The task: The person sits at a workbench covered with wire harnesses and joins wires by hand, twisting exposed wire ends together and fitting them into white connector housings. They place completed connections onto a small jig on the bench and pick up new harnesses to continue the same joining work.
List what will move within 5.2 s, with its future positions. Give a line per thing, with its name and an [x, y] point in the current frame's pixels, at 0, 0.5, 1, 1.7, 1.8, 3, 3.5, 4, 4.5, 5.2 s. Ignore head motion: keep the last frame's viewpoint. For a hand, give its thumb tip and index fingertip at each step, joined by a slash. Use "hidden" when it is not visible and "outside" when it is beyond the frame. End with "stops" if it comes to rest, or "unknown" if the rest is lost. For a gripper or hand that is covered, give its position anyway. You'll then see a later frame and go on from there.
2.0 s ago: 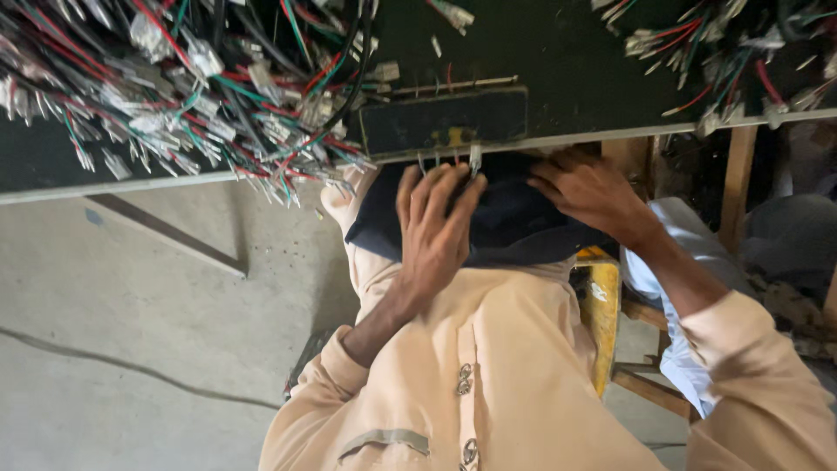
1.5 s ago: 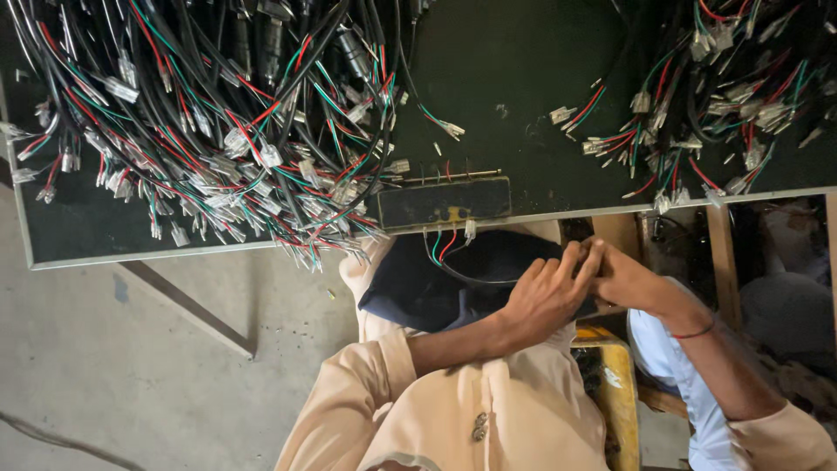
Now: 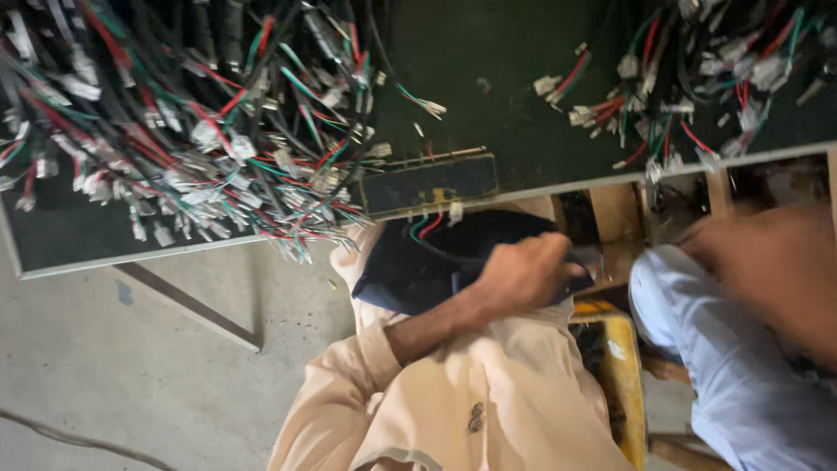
black wire harness with ignition switch: [481, 264] [487, 266] [489, 266] [489, 274] [432, 244] hidden hidden hidden hidden hidden
black wire harness with ignition switch: hidden hidden hidden hidden hidden hidden [527, 265] [519, 291] [464, 268] [460, 275]
keys with black plastic heads: [613, 253] [620, 229] [555, 243] hidden hidden hidden hidden hidden hidden hidden
left hand: [582, 276]/[559, 258] [576, 282]/[560, 249] [561, 269]/[552, 244] [487, 292]/[468, 244] [427, 261]/[412, 218] [467, 244]/[483, 215] [498, 272]/[508, 243] [521, 311]/[525, 286] [445, 247]/[453, 252] [433, 241]/[443, 246]
right hand: [667, 263]/[678, 240] [627, 239]/[627, 213] [584, 237]/[573, 206] [468, 362]/[445, 324] [437, 358]/[421, 327] unknown

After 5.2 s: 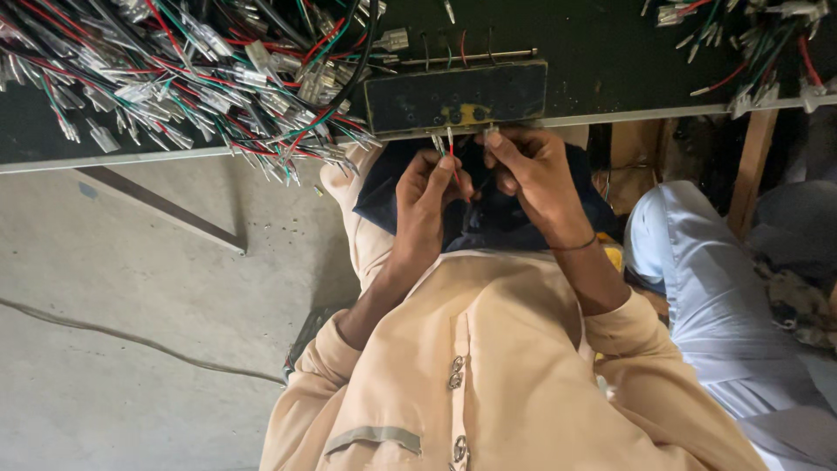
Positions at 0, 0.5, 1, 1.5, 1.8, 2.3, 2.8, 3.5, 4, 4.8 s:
black wire harness with ignition switch: [471, 203] [464, 209] [462, 216] [463, 217] [463, 217] [464, 220] [463, 219] stops
left hand: [445, 161]/[455, 166] [453, 157]/[454, 168] [456, 165]/[454, 176] [456, 164]/[453, 175] [457, 165]/[455, 175] [459, 166]/[458, 175] [458, 167]/[457, 176] [464, 151]/[462, 159] [460, 148]/[458, 160] [448, 143]/[453, 149]
right hand: [495, 138]/[481, 147] [487, 139]/[478, 143] [485, 150]/[474, 152] [486, 143]/[473, 148] [483, 143]/[470, 148] [484, 149]/[473, 151] [488, 147]/[475, 149] [487, 148]/[482, 157] [478, 153]/[474, 160] [465, 139]/[458, 142]

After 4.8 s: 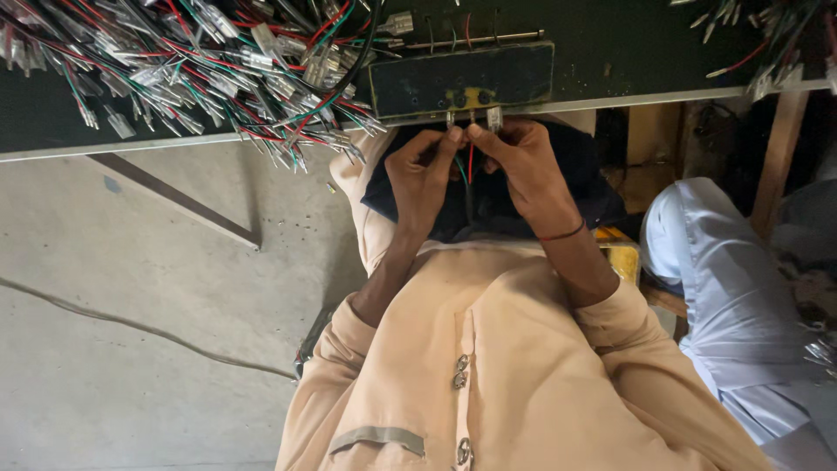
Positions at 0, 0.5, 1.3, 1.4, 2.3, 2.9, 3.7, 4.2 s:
left hand: [455, 132]/[461, 139] [455, 126]/[449, 131] [440, 129]/[434, 133] [440, 129]/[435, 134] [436, 133]/[444, 150] [439, 135]/[439, 143] [438, 136]/[441, 143] [440, 153]/[448, 155]
right hand: [472, 128]/[466, 131] [472, 132]/[465, 133] [451, 144]/[452, 138] [452, 146]/[455, 140] [456, 136]/[454, 139] [457, 135]/[456, 132] [458, 138]/[455, 134] [449, 131]/[444, 138]

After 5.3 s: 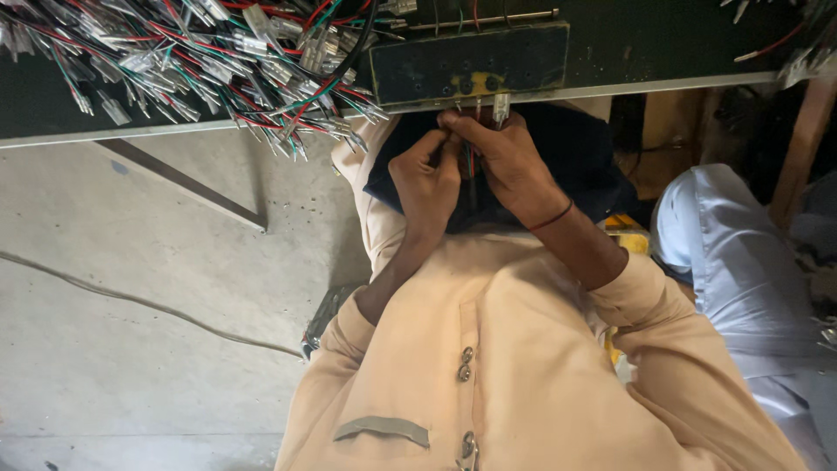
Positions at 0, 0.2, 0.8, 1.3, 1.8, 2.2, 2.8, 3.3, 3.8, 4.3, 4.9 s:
black wire harness with ignition switch: [473, 199] [473, 199] [473, 199] [468, 175] [462, 160] [462, 165] [461, 163] [467, 174] [468, 169] [489, 173] [493, 181]
left hand: [455, 135]/[459, 141] [449, 134]/[452, 136] [445, 137]/[451, 140] [443, 127]/[451, 131] [441, 93]/[445, 99] [446, 80]/[455, 85] [438, 88]/[451, 92] [466, 116]/[477, 131] [460, 114]/[474, 128] [468, 116]/[485, 129] [465, 106]/[488, 121]
right hand: [457, 121]/[449, 114] [457, 122]/[449, 120] [464, 127]/[460, 121] [465, 120]/[461, 120] [470, 110]/[447, 90] [469, 92]/[458, 98] [472, 92]/[461, 98] [489, 79]/[474, 87] [489, 151]/[459, 135] [526, 142]/[487, 112] [594, 178]/[596, 155]

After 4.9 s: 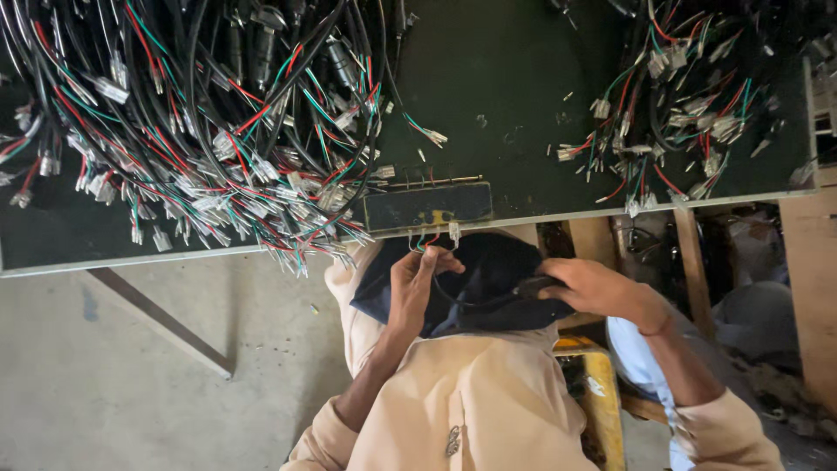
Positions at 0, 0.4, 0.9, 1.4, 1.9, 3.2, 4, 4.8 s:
black wire harness with ignition switch: [458, 301] [446, 298] [455, 292] [447, 291] [449, 285] [448, 265] [342, 153] hidden
keys with black plastic heads: hidden hidden hidden [551, 303] [626, 229] [528, 255] hidden hidden
left hand: [431, 243]/[449, 254] [525, 326]/[533, 277] [543, 300]/[524, 291] [536, 310]/[520, 298] [536, 279]/[513, 278] [494, 266]/[490, 244] [352, 152]/[316, 64] [444, 248]/[444, 219]
right hand: [537, 296]/[535, 279] [543, 302]/[548, 285] [584, 302]/[571, 285] [564, 310]/[568, 305] [612, 241]/[608, 207] [503, 240]/[488, 229] [375, 263]/[354, 245] unknown

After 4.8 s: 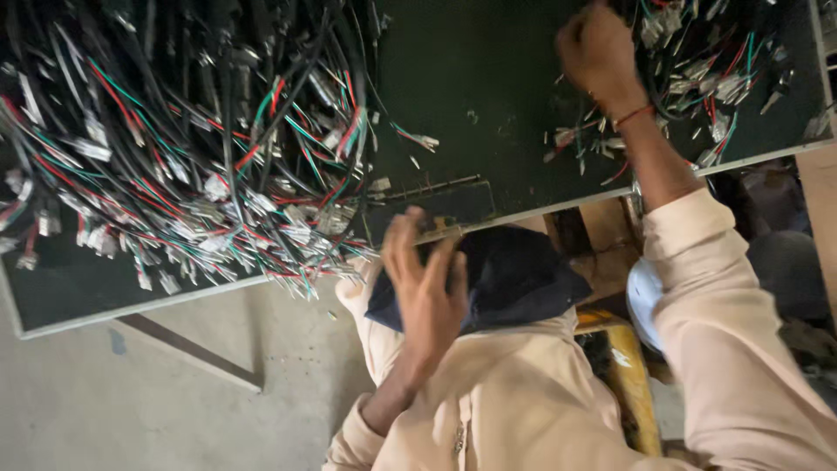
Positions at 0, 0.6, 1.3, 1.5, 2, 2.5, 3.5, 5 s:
black wire harness with ignition switch: hidden [524, 290] [500, 273] [499, 282] [480, 282] [474, 286] [461, 302] [441, 276]
left hand: [451, 251]/[447, 223] [475, 274]/[465, 255] [485, 289]/[489, 275] [492, 292]/[487, 273] [474, 289]/[462, 275] [471, 280]/[474, 265] [446, 266]/[450, 274] [419, 254]/[421, 257]

